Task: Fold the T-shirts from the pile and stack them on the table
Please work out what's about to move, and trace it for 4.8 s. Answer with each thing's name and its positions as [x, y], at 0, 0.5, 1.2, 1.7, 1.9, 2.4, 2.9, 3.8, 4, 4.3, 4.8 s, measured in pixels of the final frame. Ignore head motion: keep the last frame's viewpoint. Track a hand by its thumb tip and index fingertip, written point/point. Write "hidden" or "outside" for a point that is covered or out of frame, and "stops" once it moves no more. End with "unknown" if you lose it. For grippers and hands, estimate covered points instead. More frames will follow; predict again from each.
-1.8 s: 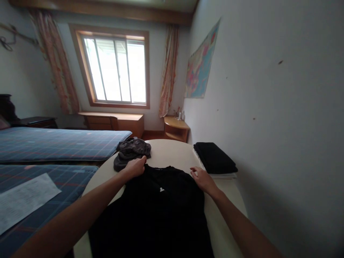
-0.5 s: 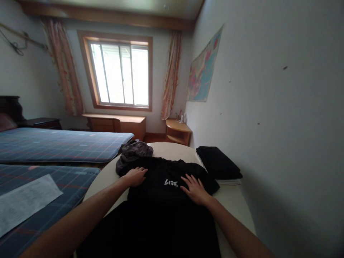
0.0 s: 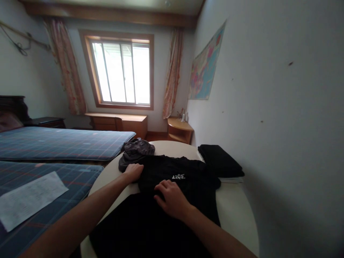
black printed T-shirt: [169, 204] [172, 199] [160, 204] [164, 202] [164, 199] [166, 192] [165, 199] stops
left hand: [140, 172]/[141, 171] [140, 155]/[142, 154] [155, 174]/[149, 171] [140, 164]/[141, 161] [137, 155]/[138, 154] [154, 161]/[152, 152] [157, 181]/[154, 171] [173, 177]/[169, 168] unknown
right hand: [158, 198]/[156, 190] outside/[145, 250] [162, 209]/[157, 204] [193, 167]/[195, 162] [194, 164]/[195, 164] [187, 160]/[189, 152] [180, 181]/[185, 172] [198, 164]/[201, 161] [200, 163]/[205, 160] [201, 162]/[204, 157] [193, 183]/[190, 172]

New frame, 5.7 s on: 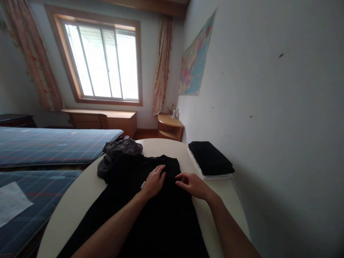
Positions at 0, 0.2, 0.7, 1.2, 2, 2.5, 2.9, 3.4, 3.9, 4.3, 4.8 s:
left hand: [165, 173]/[166, 166] [165, 176]/[165, 168] [165, 179]/[166, 173] [167, 180]/[168, 173] [157, 173]/[154, 165] [167, 181]/[167, 171] [171, 180]/[170, 170] [174, 177]/[176, 174] [177, 168]/[178, 162] [170, 164]/[173, 159] [177, 169]/[177, 162]
right hand: [178, 183]/[176, 180] [180, 178]/[179, 178] [182, 179]/[185, 179] [177, 160]/[179, 162] [172, 160]/[173, 158] [183, 186]/[188, 188] [191, 181]/[191, 177] [191, 180]/[188, 174] [180, 197]/[170, 188] [184, 195]/[182, 196] [186, 197]/[184, 199]

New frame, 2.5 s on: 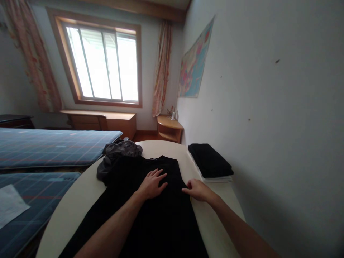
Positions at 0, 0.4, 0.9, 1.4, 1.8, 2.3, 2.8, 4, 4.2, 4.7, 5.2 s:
black printed T-shirt: [152, 206] [155, 208] [155, 211] [153, 210] [151, 210] [152, 210] [152, 212] [143, 210] [143, 210] [139, 201] [138, 196]
left hand: [166, 183]/[167, 173] [170, 182]/[170, 172] [174, 179]/[175, 176] [177, 170]/[177, 164] [170, 166]/[173, 161] [177, 171]/[176, 164] [172, 168]/[175, 168] [159, 169]/[158, 163] [160, 171]/[157, 163] [159, 177]/[159, 171] [158, 176]/[161, 169]
right hand: [183, 188]/[188, 190] [190, 183]/[190, 180] [191, 183]/[188, 176] [179, 200]/[170, 191] [184, 197]/[182, 198] [185, 200]/[184, 201] [187, 196]/[182, 194] [161, 241]/[154, 229] [167, 201]/[164, 203] [171, 158]/[169, 156] [167, 152]/[166, 153]

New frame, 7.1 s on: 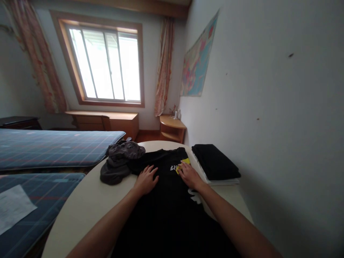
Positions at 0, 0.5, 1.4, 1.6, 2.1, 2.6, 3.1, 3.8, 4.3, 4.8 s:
black printed T-shirt: [166, 195] [169, 211] [169, 221] [169, 219] [166, 217] [165, 219] [166, 220] [166, 220] [166, 219] [167, 217]
left hand: [157, 177]/[158, 168] [175, 191]/[183, 182] [187, 207]/[186, 189] [198, 238]/[200, 222] outside outside outside outside outside outside
right hand: [178, 169]/[178, 166] [202, 211]/[206, 214] [206, 235]/[204, 231] [207, 222]/[212, 222] [206, 224]/[210, 228] [206, 224]/[210, 228] [206, 223]/[209, 228] [206, 220]/[210, 227] [207, 218]/[211, 223] [186, 206]/[185, 192]

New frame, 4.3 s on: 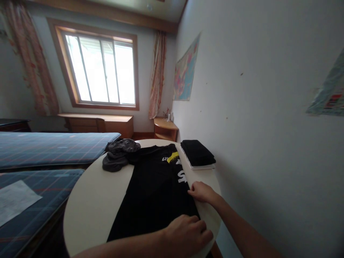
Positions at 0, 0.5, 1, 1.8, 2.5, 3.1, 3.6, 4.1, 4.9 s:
left hand: [205, 243]/[205, 238] [181, 236]/[190, 212] [197, 237]/[201, 233] [134, 165]/[131, 160] [142, 164]/[145, 155] [140, 177]/[144, 168] [136, 174]/[140, 172] [139, 173]/[138, 173] [139, 172]/[139, 171]
right hand: [189, 190]/[192, 194] [174, 183]/[173, 175] [177, 180]/[179, 180] [163, 167]/[165, 163] [164, 167]/[165, 163] [161, 164]/[162, 162] [159, 158]/[159, 157] [143, 158]/[143, 155] [143, 161]/[144, 155]

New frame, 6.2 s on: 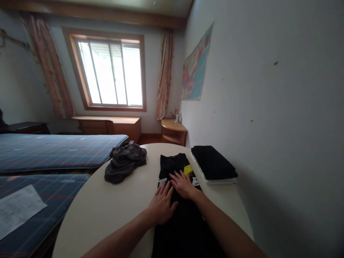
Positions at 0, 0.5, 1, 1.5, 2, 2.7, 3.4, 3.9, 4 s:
black printed T-shirt: [180, 204] [170, 189] [170, 193] [172, 196] [173, 199] stops
left hand: [177, 203]/[174, 185] [170, 181]/[168, 169] [158, 196]/[157, 191] [164, 217]/[167, 201] [164, 227]/[169, 215] [163, 223]/[169, 216] [176, 255]/[188, 232] outside/[194, 250] outside/[195, 257]
right hand: [171, 182]/[169, 175] [168, 166]/[167, 161] [169, 168]/[169, 165] [171, 182]/[166, 178] [171, 184]/[164, 182] [173, 181]/[167, 173] [174, 181]/[169, 177] [170, 171]/[168, 168] [170, 169]/[169, 167]

